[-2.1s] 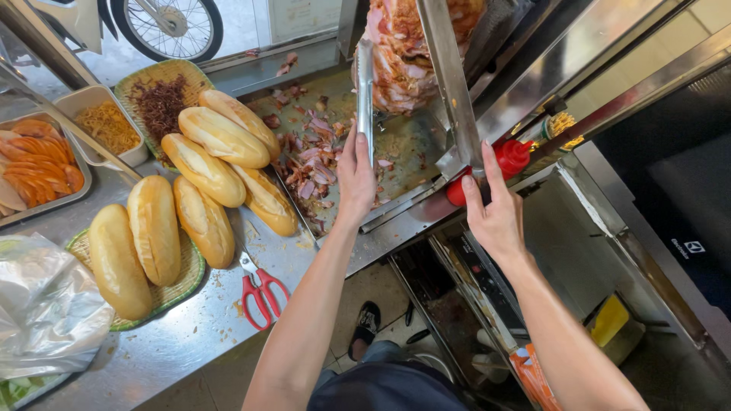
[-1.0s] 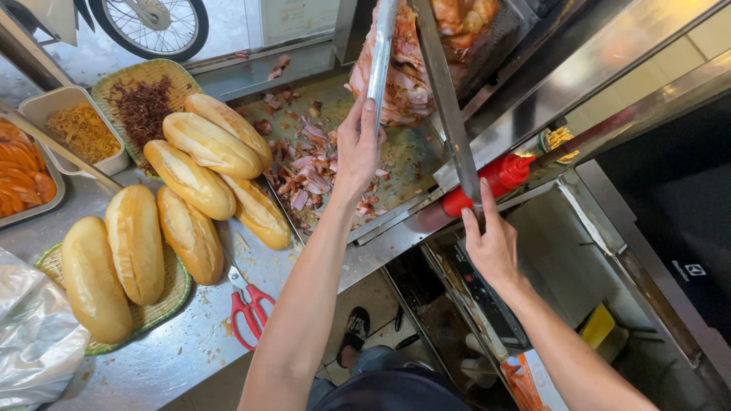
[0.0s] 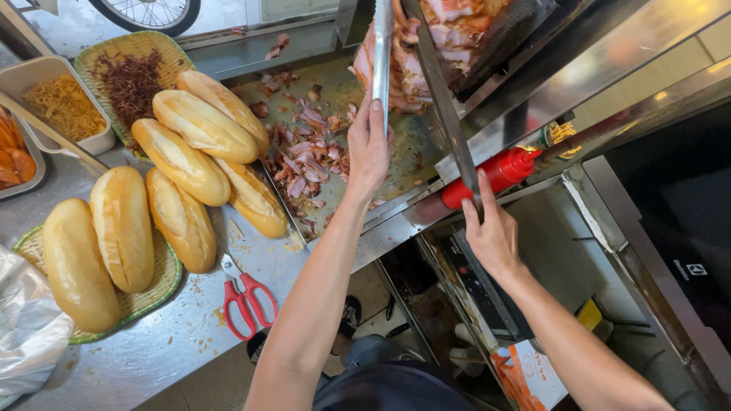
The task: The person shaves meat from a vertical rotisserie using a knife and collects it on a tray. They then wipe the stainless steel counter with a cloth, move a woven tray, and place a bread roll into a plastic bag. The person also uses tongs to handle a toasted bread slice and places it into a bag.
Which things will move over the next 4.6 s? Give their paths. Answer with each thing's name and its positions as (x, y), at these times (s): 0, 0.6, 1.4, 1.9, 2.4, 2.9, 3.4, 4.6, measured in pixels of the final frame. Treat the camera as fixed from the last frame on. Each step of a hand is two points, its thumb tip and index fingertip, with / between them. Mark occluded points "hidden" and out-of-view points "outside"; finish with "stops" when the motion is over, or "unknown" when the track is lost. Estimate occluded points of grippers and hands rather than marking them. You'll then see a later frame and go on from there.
long carving knife: (445, 105) (417, 64) (408, 114) (404, 113) (355, 157) (330, 210) (423, 339) (392, 229)
metal tongs: (382, 63) (381, 86) (365, 102) (348, 123) (303, 167) (292, 204) (328, 214) (303, 297)
stack of meat on a spit: (425, 55) (427, 71) stops
left hand: (377, 101)/(374, 79) (374, 119)/(371, 99) (364, 140)/(359, 121) (347, 151)/(344, 135) (301, 188)/(309, 185) (286, 231)/(291, 217) (315, 243)/(319, 226) (287, 336)/(294, 304)
right hand: (462, 199)/(483, 160) (436, 156)/(452, 114) (432, 205)/(448, 165) (437, 219)/(452, 181) (404, 255)/(408, 225) (367, 295)/(361, 263) outside (395, 264)/(385, 265)

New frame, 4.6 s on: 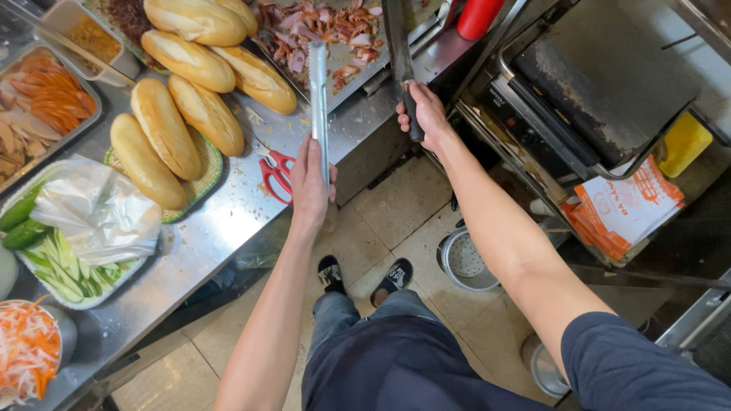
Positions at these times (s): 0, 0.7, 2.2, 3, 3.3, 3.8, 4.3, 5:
long carving knife: (399, 46) (498, 193) hidden hidden hidden hidden hidden hidden
metal tongs: (319, 112) (399, 77) (588, 68) (346, 75) (346, 73) outside outside outside
left hand: (314, 142)/(318, 128) (391, 92)/(405, 93) (564, 82)/(575, 115) (312, 96)/(323, 91) (265, 118)/(290, 108) (222, 74)/(239, 58) (185, 43)/(202, 28) (184, 34)/(201, 20)
right hand: (413, 82)/(404, 88) (532, 273)/(521, 257) (645, 228)/(657, 230) (370, 118)/(378, 90) (369, 120)/(380, 92) (301, 16)/outside outside outside

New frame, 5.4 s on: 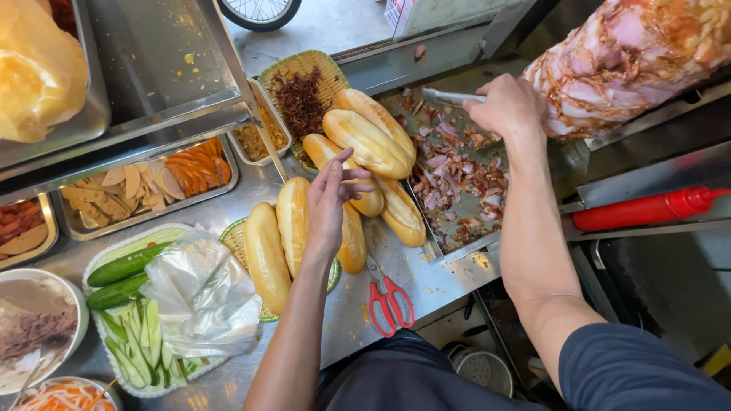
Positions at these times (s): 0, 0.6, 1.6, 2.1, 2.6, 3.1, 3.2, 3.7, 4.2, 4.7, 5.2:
metal tongs: (455, 98) (448, 77) (404, 79) (506, 158) (496, 176) (470, 140) (452, 143) (432, 160) (506, 197) (439, 193) (466, 183)
left hand: (335, 163)/(352, 149) (333, 170)/(349, 158) (329, 183)/(347, 171) (374, 207)/(394, 198) (405, 230)/(420, 221) (426, 246)/(439, 236) (428, 248)/(442, 237) (446, 251)/(457, 240) (441, 255)/(444, 242) (425, 257)/(426, 244) (415, 238)/(384, 217)
right hand: (468, 98)/(473, 90) (454, 89)/(461, 78) (409, 92)/(414, 82) (512, 197)/(529, 181) (512, 216)/(530, 196) (497, 183)/(515, 161) (481, 188)/(495, 163) (471, 200)/(481, 175) (536, 237)/(548, 217) (487, 240)/(490, 213) (495, 234)/(506, 210)

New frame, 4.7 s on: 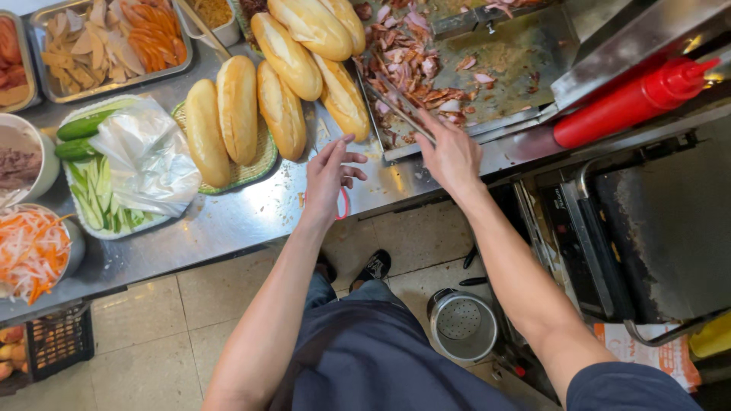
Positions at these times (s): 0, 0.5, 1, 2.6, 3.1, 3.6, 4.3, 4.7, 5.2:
metal tongs: (396, 100) (415, 89) (362, 113) (449, 125) stops
dark cloth: hidden hidden hidden hidden hidden hidden outside (521, 257) (494, 167)
bread roll: (342, 98) (342, 98) (318, 101) (353, 117) stops
left hand: (341, 145)/(352, 137) (342, 131)/(318, 112) (338, 138)/(284, 108) (384, 164)/(395, 151) (530, 270)/(542, 245) (661, 368)/(678, 344) (596, 363)/(671, 302) (473, 304)/(511, 273) (494, 151)/(510, 140)
right hand: (416, 134)/(421, 103) (419, 123)/(434, 97) (361, 148)/(372, 124) (440, 156)/(460, 143) unknown

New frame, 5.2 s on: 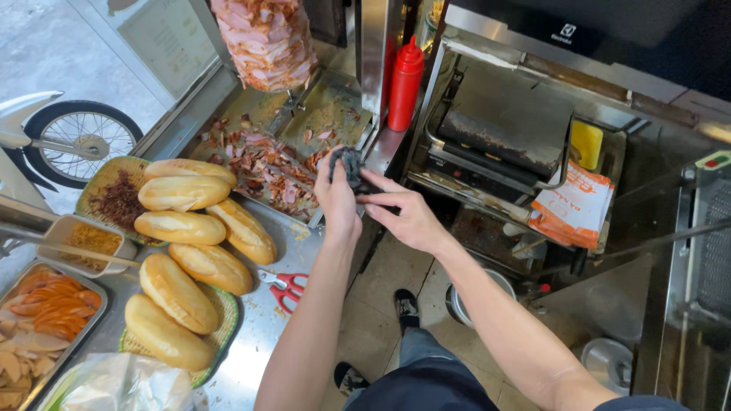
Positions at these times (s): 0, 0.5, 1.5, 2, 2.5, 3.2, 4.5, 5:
dark cloth: (348, 169) (410, 51) (419, 50) (420, 54) (398, 85) (392, 142) (282, 243) (282, 243)
red-handled scissors: (286, 288) (286, 288) (286, 288) (286, 288) (286, 288) (286, 288) (241, 279) (240, 268)
left hand: (339, 160)/(343, 147) (396, 52)/(376, 42) (419, 65)/(356, 19) (419, 68)/(355, 23) (392, 82)/(362, 65) (323, 227)/(314, 225) (229, 316)/(230, 296) (224, 281)/(233, 271)
right hand: (377, 202)/(367, 188) (434, 20)/(429, 26) outside outside (452, 37)/(453, 31) (389, 129)/(398, 106) (244, 269)/(240, 256) (250, 251)/(239, 242)

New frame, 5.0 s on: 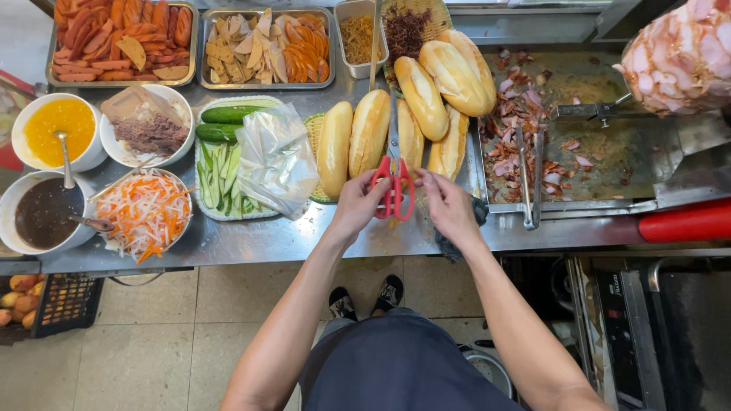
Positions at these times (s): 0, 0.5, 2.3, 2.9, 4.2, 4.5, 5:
metal tongs: (530, 177) (530, 177) (530, 177) (530, 177) (530, 177) (530, 177) (535, 147)
dark cloth: (471, 223) (472, 198) (432, 211) stops
red-handled scissors: (394, 177) (424, 198) outside outside stops
bread roll: (333, 148) (333, 148) (333, 148) (323, 139) (269, 96) (289, 103) (289, 103)
bread roll: (369, 132) (369, 132) (369, 132) (359, 120) (319, 99) (336, 104) hidden
bread roll: (420, 98) (420, 98) (420, 98) (406, 86) (311, 149) stops
bread roll: (452, 78) (452, 78) (452, 78) (438, 72) (411, 78) (402, 105) (337, 110)
bread roll: (473, 65) (473, 65) (473, 65) (473, 65) (430, 62) (445, 60) (445, 60)
left hand: (386, 178)/(394, 177) (419, 202)/(421, 198) outside (369, 149)/(348, 113) (324, 121)/(292, 89) (403, 123)/(369, 104) (347, 113)/(318, 100)
right hand: (423, 182)/(422, 165) (484, 191)/(490, 175) (447, 157)/(451, 142) (403, 121)/(425, 88) (405, 103)/(436, 78) (419, 137)/(428, 127) (515, 175)/(536, 166)

